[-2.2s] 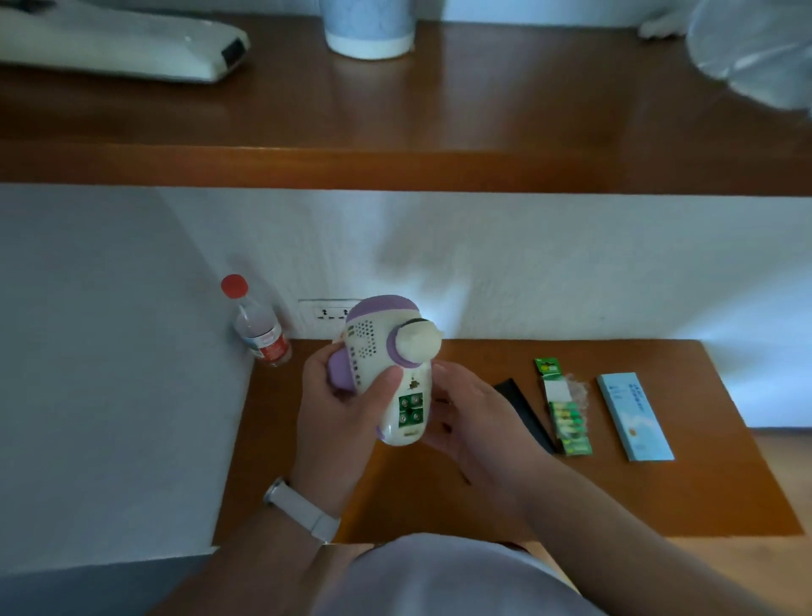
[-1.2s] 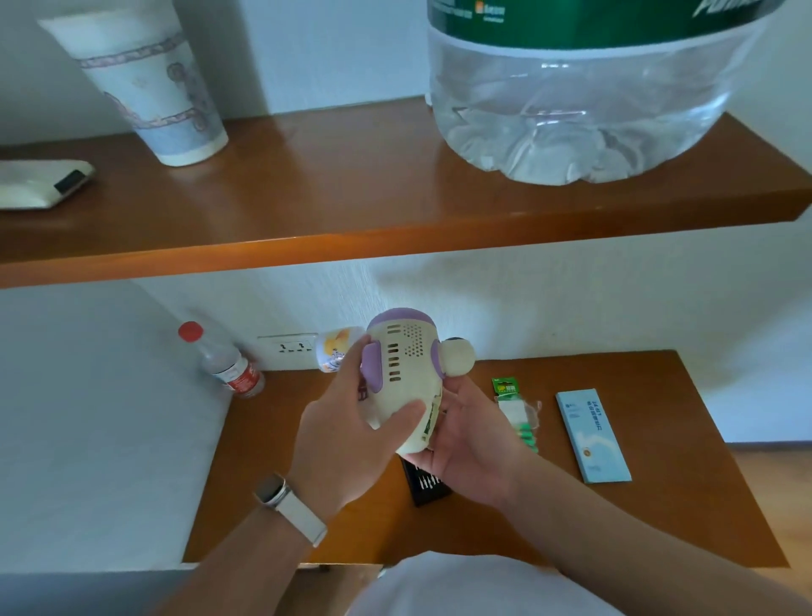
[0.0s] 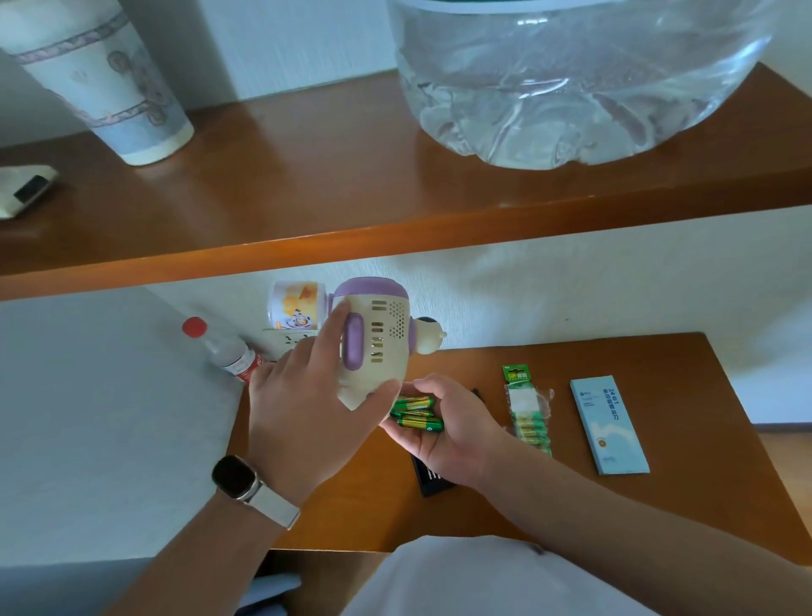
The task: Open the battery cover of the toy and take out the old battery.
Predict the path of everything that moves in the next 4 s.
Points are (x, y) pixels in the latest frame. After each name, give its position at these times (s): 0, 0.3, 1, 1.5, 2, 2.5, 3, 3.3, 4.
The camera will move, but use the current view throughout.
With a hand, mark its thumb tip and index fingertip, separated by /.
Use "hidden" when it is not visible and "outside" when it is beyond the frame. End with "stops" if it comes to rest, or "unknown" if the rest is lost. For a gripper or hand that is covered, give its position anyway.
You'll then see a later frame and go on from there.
white and purple toy: (372, 340) (370, 333) (364, 341) (344, 400) (341, 427) (334, 432) (335, 438) (336, 439) (326, 430)
bunch of green and gold batteries: (416, 413) (414, 406) (410, 401) (403, 428) (374, 447) (372, 448) (379, 452) (385, 458) (460, 460)
left hand: (395, 377)/(346, 306) (389, 371)/(335, 300) (385, 378)/(335, 308) (328, 412)/(329, 385) (331, 448)/(328, 424) (324, 458)/(327, 426) (325, 471)/(321, 430) (327, 473)/(318, 436) (375, 473)/(372, 443)
right hand: (402, 386)/(387, 385) (397, 381)/(385, 380) (388, 375)/(378, 365) (384, 410)/(380, 410) (354, 441)/(357, 445) (358, 429)/(360, 439) (367, 431)/(372, 441) (375, 434)/(375, 443) (450, 439)/(447, 445)

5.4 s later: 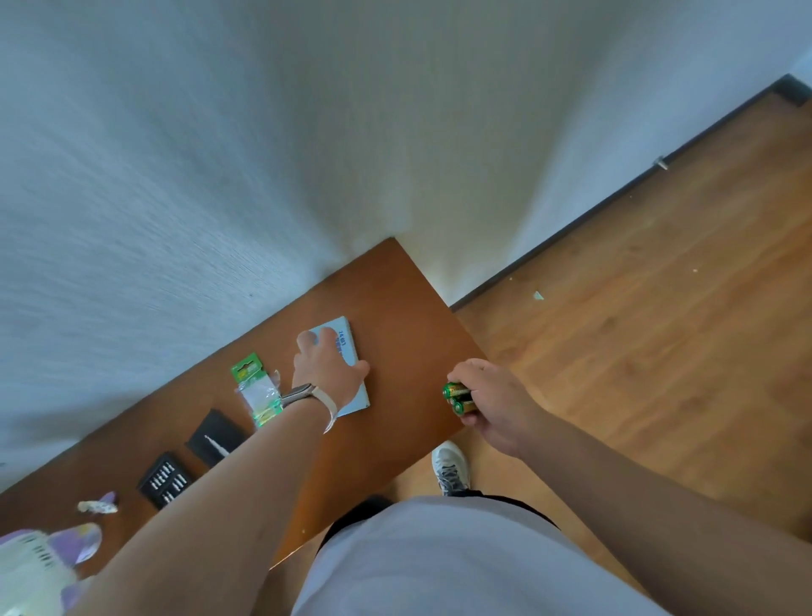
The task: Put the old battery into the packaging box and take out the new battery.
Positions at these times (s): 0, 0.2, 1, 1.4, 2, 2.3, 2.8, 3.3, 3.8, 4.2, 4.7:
bunch of green and gold batteries: (459, 398) (442, 393) (269, 451) (206, 492) (178, 505) (187, 501) (208, 487) (216, 474) (206, 478) (195, 493) (120, 482)
light blue cardboard box: (343, 365) (346, 367) (231, 498) (167, 528) (165, 517) (175, 512) (205, 502) (195, 500) (185, 503) (186, 505) (182, 534)
left hand: (362, 360)/(335, 339) (361, 367)/(337, 329) (217, 499)/(225, 425) (145, 499)/(150, 471) (96, 508)/(122, 492) (91, 523)/(138, 491) (127, 514)/(145, 490) (100, 487)/(125, 464) (106, 513)/(111, 461) (162, 503)/(133, 466) (144, 523)/(125, 477)
right hand: (450, 379)/(454, 385) (432, 374)/(432, 378) (222, 427)/(242, 441) (148, 489)/(160, 481) (128, 508)/(135, 495) (139, 505)/(144, 492) (161, 488)/(167, 483) (166, 476)/(176, 470) (154, 476)/(170, 473) (147, 489)/(151, 492) (64, 483)/(88, 462)

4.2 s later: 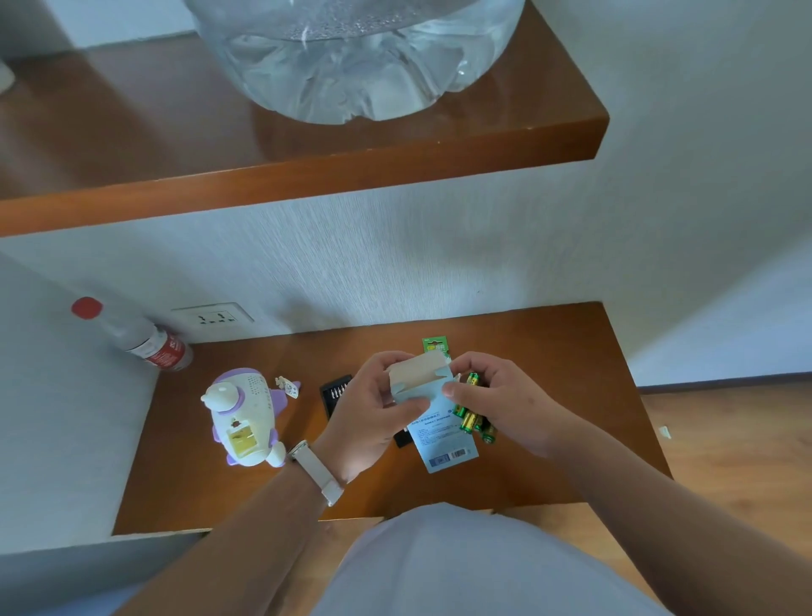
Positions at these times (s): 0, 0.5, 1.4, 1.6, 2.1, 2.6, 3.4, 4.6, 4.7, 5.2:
bunch of green and gold batteries: (473, 406) (465, 366) (439, 400) (461, 398) (470, 392) (469, 408) (450, 355) hidden hidden hidden
light blue cardboard box: (433, 415) (423, 434) (413, 465) (418, 467) (425, 465) (425, 459) (424, 436) (438, 417) (440, 418) (441, 424)
left hand: (427, 403)/(419, 365) (423, 408)/(419, 369) (418, 418)/(422, 379) (425, 426)/(429, 385) (433, 419)/(434, 383) (434, 413)/(434, 383) (433, 388)/(434, 363) (448, 364)/(448, 344) (450, 363)/(448, 345) (451, 371)/(445, 346)
right hand: (442, 385)/(441, 388) (433, 348)/(449, 342) (394, 368)/(401, 390) (414, 357)/(425, 384) (424, 376)/(446, 368) (430, 373)/(426, 380) (451, 365)/(442, 355) (461, 321)/(446, 345) (461, 327)/(450, 349) (466, 352)/(454, 357)

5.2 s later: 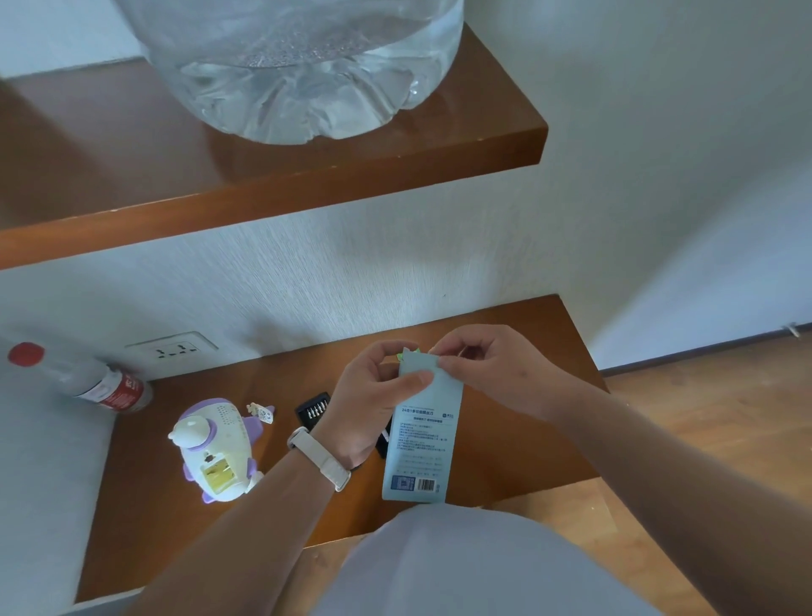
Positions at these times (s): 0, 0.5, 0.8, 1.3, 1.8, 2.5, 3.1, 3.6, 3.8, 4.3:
light blue cardboard box: (422, 428) (438, 437) (455, 400) (491, 388) (497, 397) stops
left hand: (427, 374)/(419, 351) (431, 374)/(436, 369) (452, 395)/(445, 375) (480, 398)/(477, 380) (497, 406)/(492, 385) (479, 407)/(467, 393) (444, 416)/(416, 408) stops
right hand: (440, 354)/(429, 361) (449, 385)/(437, 377) (478, 355)/(476, 343) (508, 394)/(509, 375) (514, 402)/(513, 388) (512, 398)/(510, 386) (445, 395)/(444, 393) (427, 387)/(426, 384) (430, 385)/(431, 385) (448, 391)/(443, 379)

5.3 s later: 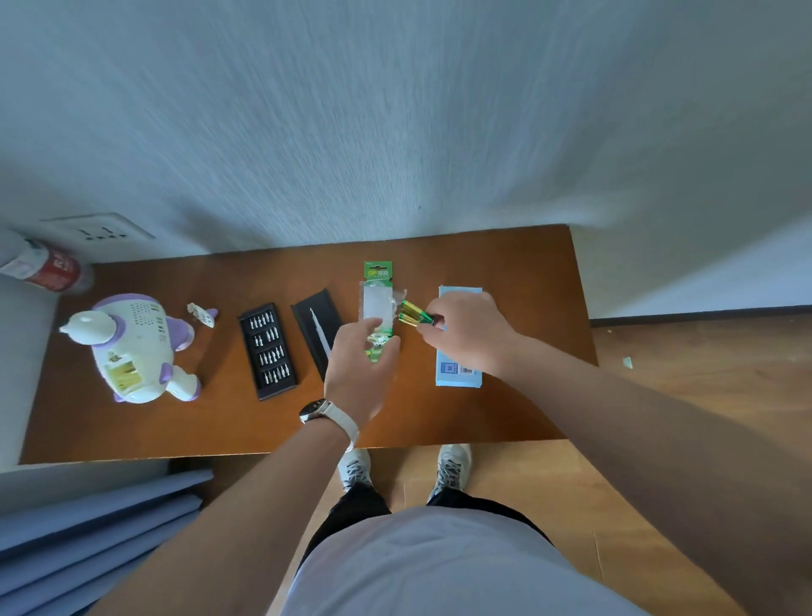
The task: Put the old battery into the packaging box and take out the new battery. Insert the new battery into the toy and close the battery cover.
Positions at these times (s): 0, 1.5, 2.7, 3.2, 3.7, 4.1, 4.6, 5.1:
green and gold battery: (419, 311) (94, 377) (104, 371) (128, 370) (118, 372) stops
green and gold battery: (415, 320) (125, 357) (119, 367) (129, 367) stops
left hand: (393, 334)/(379, 316) (91, 373)/(87, 358) (109, 378)/(107, 358) (134, 381)/(124, 363) (111, 388)/(111, 370) (205, 385)/(209, 359) (335, 380)/(340, 359) (371, 373)/(376, 343)
right hand: (422, 319)/(440, 335) (124, 361)/(120, 355) (112, 377)/(110, 364) (126, 375)/(122, 364) (134, 379)/(147, 355) (236, 380)/(254, 350) (383, 365)/(394, 351) (410, 339)/(415, 334)

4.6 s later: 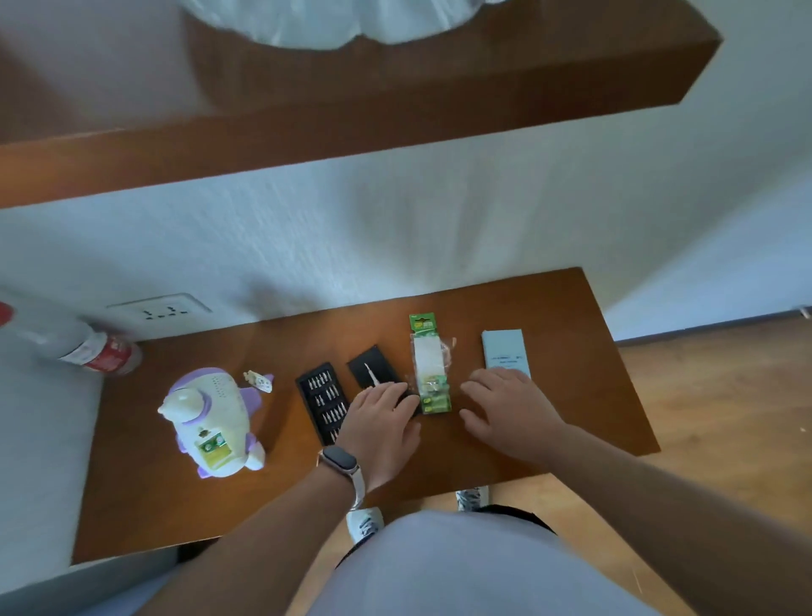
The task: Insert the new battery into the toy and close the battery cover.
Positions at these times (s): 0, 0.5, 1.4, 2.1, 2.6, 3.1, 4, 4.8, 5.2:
green and gold battery: hidden hidden (436, 371) (448, 362) (448, 361) (456, 360) (430, 345) (213, 444) (171, 466)
green and gold battery: hidden hidden (437, 376) (449, 368) (449, 366) (457, 364) (449, 345) (249, 435) (222, 449)
left hand: (413, 430)/(412, 409) (438, 420)/(435, 390) (431, 414)/(431, 378) (441, 427)/(442, 382) (440, 428)/(442, 383) (441, 426)/(442, 383) (436, 352)/(441, 352) (219, 443)/(215, 448) (176, 470)/(180, 467)
right hand: (463, 410)/(463, 395) (470, 383)/(469, 378) (437, 371)/(431, 360) (446, 369)/(444, 360) (447, 367)/(449, 357) (461, 362)/(467, 366) (439, 356)/(447, 367) (245, 443)/(247, 437) (218, 454)/(215, 440)

